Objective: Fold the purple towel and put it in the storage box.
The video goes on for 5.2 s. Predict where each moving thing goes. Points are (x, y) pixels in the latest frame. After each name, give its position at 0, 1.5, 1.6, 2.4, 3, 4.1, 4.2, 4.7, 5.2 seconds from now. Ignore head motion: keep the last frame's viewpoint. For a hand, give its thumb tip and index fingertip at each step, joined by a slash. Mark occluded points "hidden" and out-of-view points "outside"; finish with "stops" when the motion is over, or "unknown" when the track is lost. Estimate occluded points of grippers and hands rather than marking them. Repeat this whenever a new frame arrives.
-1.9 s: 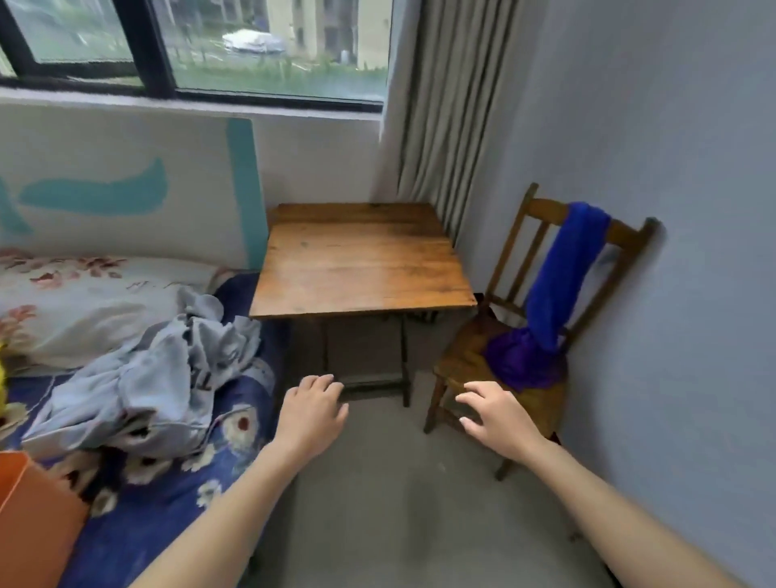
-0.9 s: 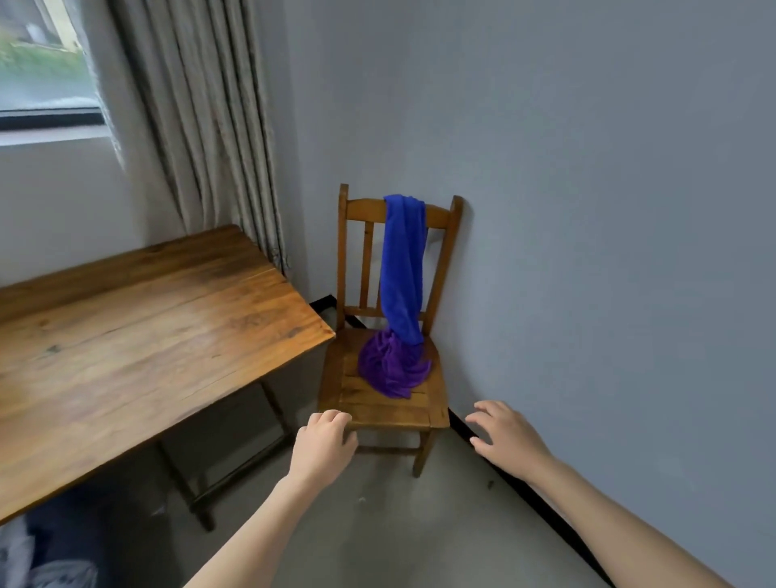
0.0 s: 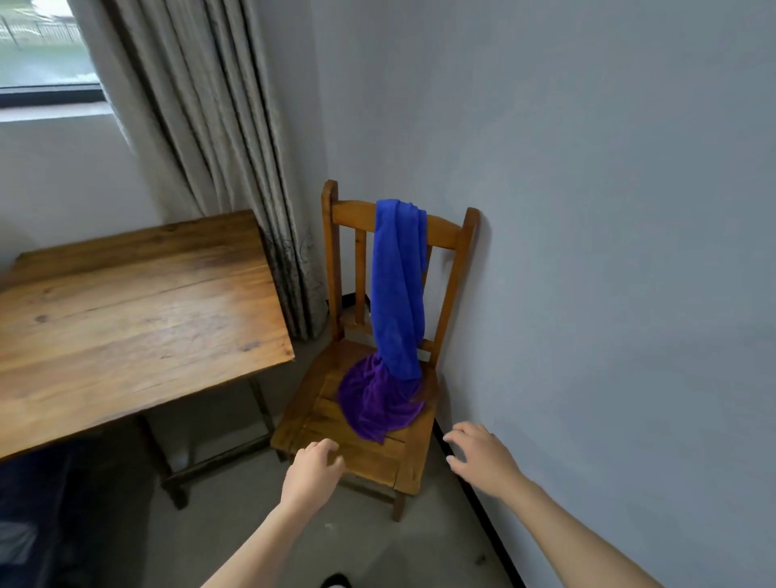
purple towel: (377, 399) (377, 399) (370, 398) (377, 407) (366, 387) (346, 273) (346, 266) (326, 262) (319, 264)
left hand: (341, 451)/(338, 440) (370, 422)/(360, 399) (372, 422)/(367, 410) (366, 453)/(359, 453) (337, 367)/(332, 373) (221, 197)/(220, 190) (212, 183)/(212, 178) (160, 133)/(173, 139) (149, 130)/(160, 136)
right hand: (444, 449)/(439, 428) (415, 449)/(402, 426) (412, 447)/(401, 424) (430, 470)/(421, 444) (403, 351)/(401, 347) (393, 137)/(391, 139) (395, 123)/(395, 128) (417, 118)/(413, 120) (391, 101)/(388, 108)

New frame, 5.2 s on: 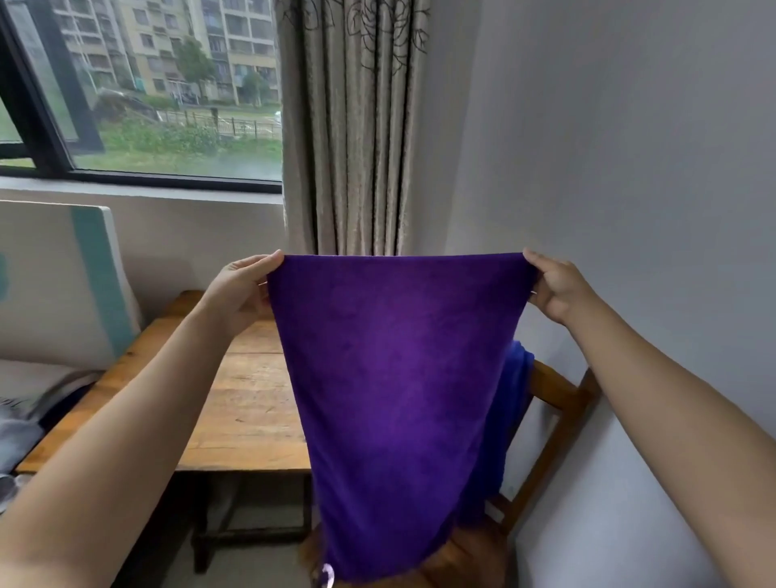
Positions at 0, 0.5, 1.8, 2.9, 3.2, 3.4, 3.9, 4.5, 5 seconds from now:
purple towel: (398, 400) (411, 412) outside outside stops
left hand: (285, 254)/(291, 261) (281, 317)/(290, 336) outside (318, 553)/(324, 555) (311, 548)/(315, 548) (313, 539)/(316, 539) (319, 549)/(318, 550) (318, 559)/(315, 560) (316, 567)/(316, 567)
right hand: (519, 253)/(514, 261) (548, 308)/(544, 322) outside (478, 542)/(477, 555) (458, 535)/(460, 547) (453, 535)/(454, 547) (448, 538)/(453, 545) (446, 546)/(450, 541) (470, 542)/(470, 534)

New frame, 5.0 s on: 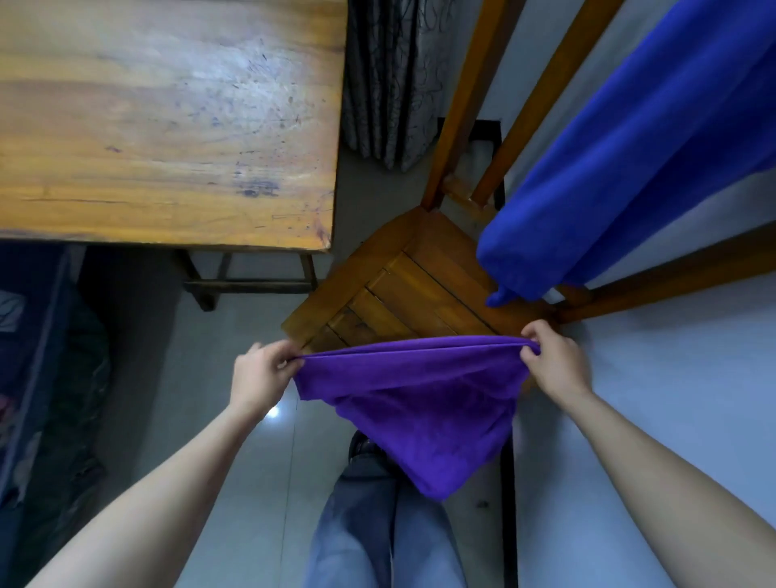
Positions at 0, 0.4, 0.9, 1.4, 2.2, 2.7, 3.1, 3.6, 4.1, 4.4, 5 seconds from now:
purple towel: (424, 402) (443, 462) (587, 454) (463, 391) (430, 409) (429, 392) (427, 373) (423, 374) (432, 372) (466, 377) (425, 383)
left hand: (299, 358)/(298, 358) (226, 393)/(232, 385) outside (31, 190)/(26, 196) (279, 445)/(278, 451) (310, 376)/(312, 377) (336, 352)/(318, 336) (383, 414)/(377, 386) (382, 419)/(378, 385) (394, 415)/(389, 383) (383, 383)/(382, 375)
right hand: (525, 342)/(525, 328) (642, 375)/(645, 378) unknown

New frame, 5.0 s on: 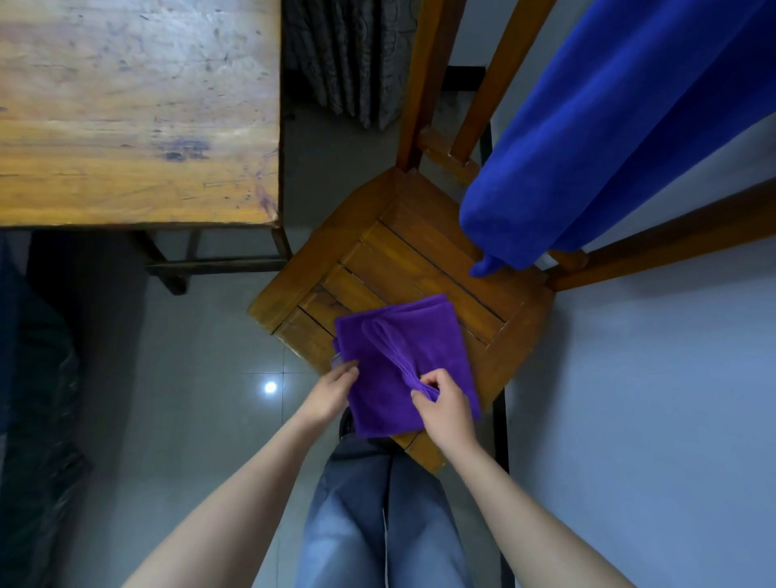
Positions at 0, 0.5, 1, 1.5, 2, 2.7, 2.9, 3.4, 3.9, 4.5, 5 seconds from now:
purple towel: (404, 364) (395, 367) (390, 364) (390, 364) (390, 364) (396, 366) (415, 386) (587, 341) hidden hidden hidden
left hand: (359, 367)/(359, 357) (345, 342)/(356, 349) (377, 453)/(379, 397) (378, 370)/(358, 322) (386, 446)/(378, 390) (373, 423)/(384, 397) (382, 431)/(394, 400) (418, 406)/(463, 336) unknown
right hand: (411, 387)/(418, 382) (361, 413)/(361, 402) (417, 425)/(406, 380) (399, 359)/(406, 312) (431, 454)/(424, 391) (457, 432)/(439, 408) (466, 414)/(453, 406) (671, 377)/(677, 350) unknown

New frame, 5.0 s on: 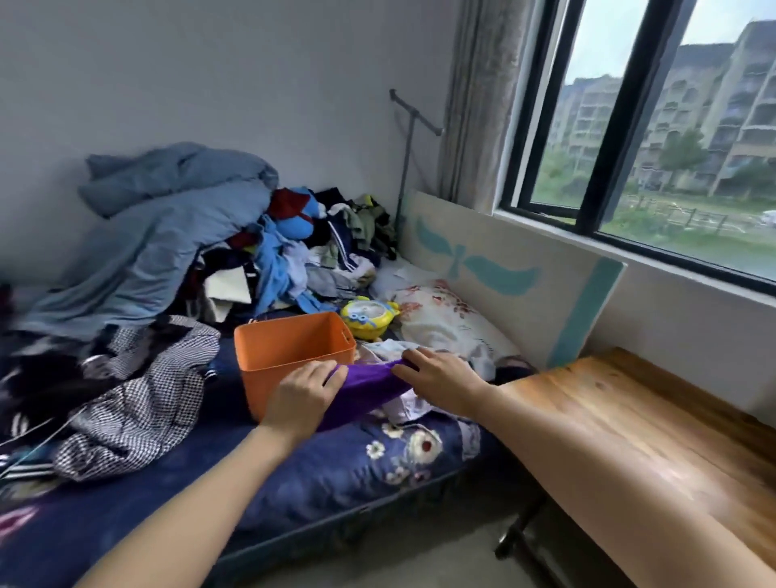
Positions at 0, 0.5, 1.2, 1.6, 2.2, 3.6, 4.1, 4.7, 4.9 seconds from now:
purple towel: (364, 389) (288, 375) (303, 335) (290, 322) (268, 308) (265, 364) stops
left hand: (328, 386)/(341, 369) (251, 378)/(267, 366) (269, 371)/(283, 342) (265, 349)/(276, 330) (245, 348)/(259, 331) (266, 400)/(264, 388) (270, 396)/(264, 380) (257, 332)/(254, 312) (260, 282)/(257, 261)
right hand: (414, 374)/(399, 366) (330, 366)/(320, 361) (332, 336)/(323, 331) (317, 327)/(309, 322) (294, 318)/(286, 314) (282, 394)/(287, 399) (287, 393)/(276, 378) (305, 305)/(300, 293) (311, 287)/(306, 270)

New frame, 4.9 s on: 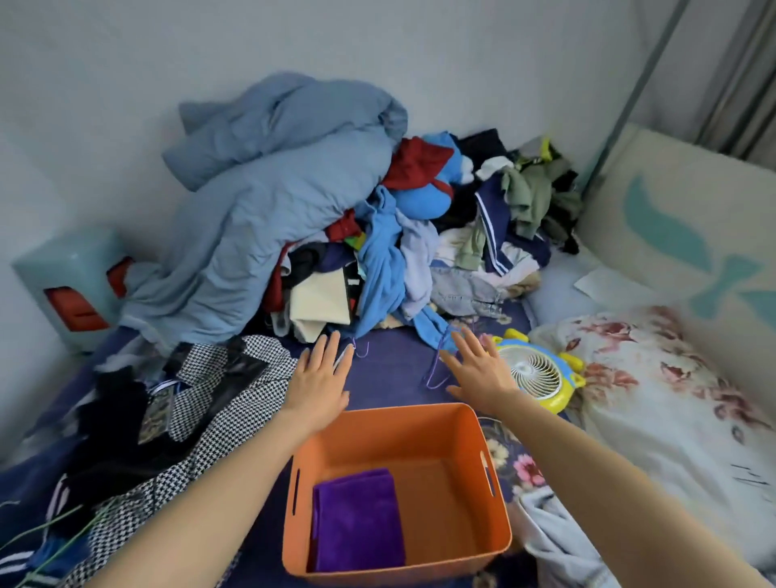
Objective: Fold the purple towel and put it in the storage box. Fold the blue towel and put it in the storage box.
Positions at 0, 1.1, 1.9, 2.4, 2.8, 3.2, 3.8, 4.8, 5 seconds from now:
left hand: (350, 382)/(349, 334) (309, 304)/(298, 276) (565, 502)/(558, 461) unknown
right hand: (450, 394)/(445, 348) (462, 307)/(461, 265) outside unknown

